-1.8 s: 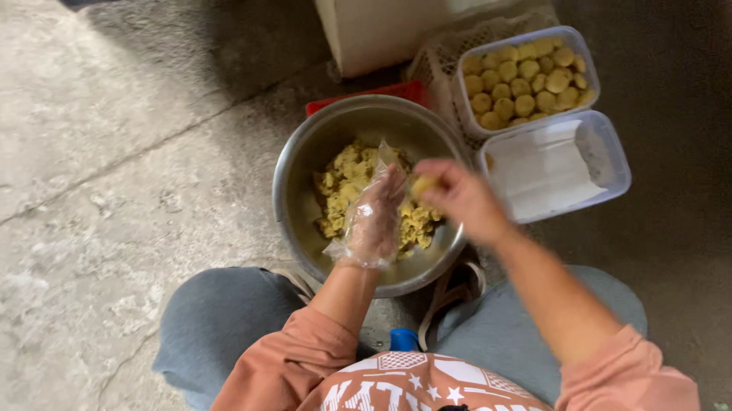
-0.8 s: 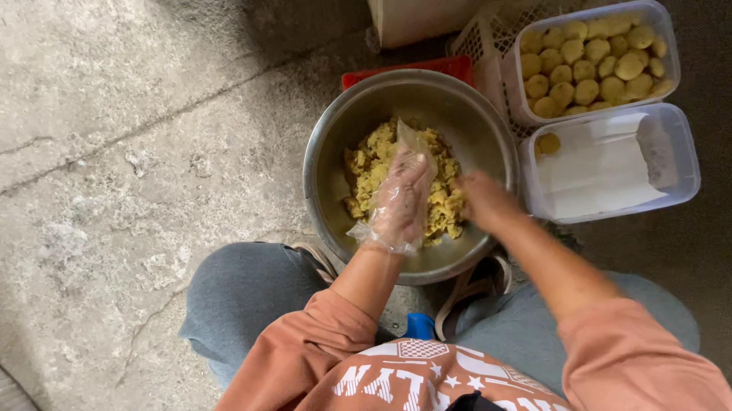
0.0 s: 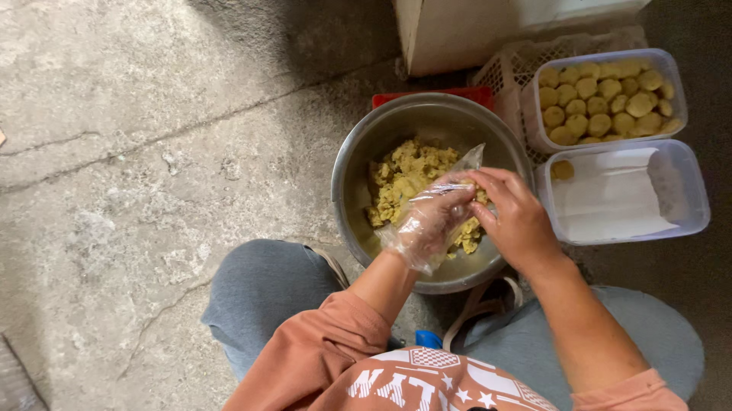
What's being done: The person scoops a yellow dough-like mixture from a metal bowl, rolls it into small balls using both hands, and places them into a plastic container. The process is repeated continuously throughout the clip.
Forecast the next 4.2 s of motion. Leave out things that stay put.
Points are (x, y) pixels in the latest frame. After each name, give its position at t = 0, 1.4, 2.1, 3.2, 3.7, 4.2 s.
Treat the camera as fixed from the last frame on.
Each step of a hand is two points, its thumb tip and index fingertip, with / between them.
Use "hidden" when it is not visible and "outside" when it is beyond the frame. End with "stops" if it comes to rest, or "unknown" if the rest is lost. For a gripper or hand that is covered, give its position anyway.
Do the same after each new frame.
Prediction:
small yellow dough ball: (477, 193) (555, 182) hidden (644, 165) (603, 165) hidden
left hand: (468, 186)/(473, 176) (456, 189)/(457, 170) (462, 188)/(475, 173) (455, 185)/(471, 171) (439, 175)/(466, 164) (435, 184)/(479, 183)
right hand: (472, 206)/(471, 169) (497, 185)/(492, 180) (581, 133)/(543, 168) (609, 133)/(564, 157) (577, 142)/(549, 152) (419, 232)/(413, 179)

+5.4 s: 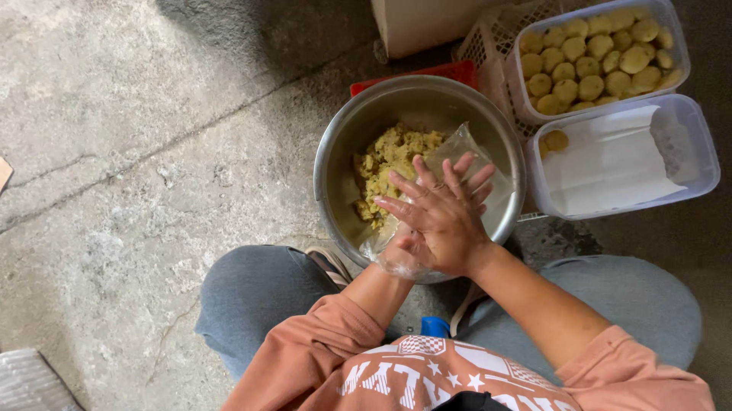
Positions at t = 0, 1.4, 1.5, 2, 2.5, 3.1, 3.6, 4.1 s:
small yellow dough ball: hidden hidden hidden hidden (474, 176) (469, 178) (508, 181) hidden
left hand: (430, 190)/(464, 159) (376, 156)/(414, 137) (375, 155)/(413, 136) (385, 152)/(417, 137) (455, 173)/(462, 167) (449, 177)/(449, 171) (449, 181)/(458, 162) (432, 159)/(464, 153)
right hand: (399, 243)/(381, 201) (579, 144)/(592, 138) (580, 138)/(592, 132) (457, 224)/(468, 195) (467, 191)/(465, 161) (468, 185)/(465, 165) (497, 163)/(482, 161) (549, 123)/(527, 166)

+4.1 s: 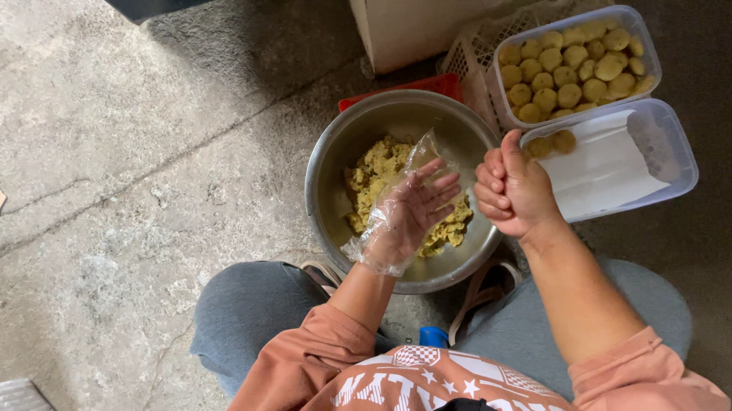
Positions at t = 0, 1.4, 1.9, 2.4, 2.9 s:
small yellow dough ball: hidden hidden hidden (424, 223) (406, 218)
left hand: (412, 167)/(443, 160) (414, 175)/(455, 161) (429, 196)/(455, 164) (402, 184)/(451, 160) (365, 159)/(400, 134)
right hand: (520, 129)/(502, 171) (397, 216)/(384, 164) (406, 195)/(400, 153) (419, 223)/(394, 186) (402, 230)/(405, 203)

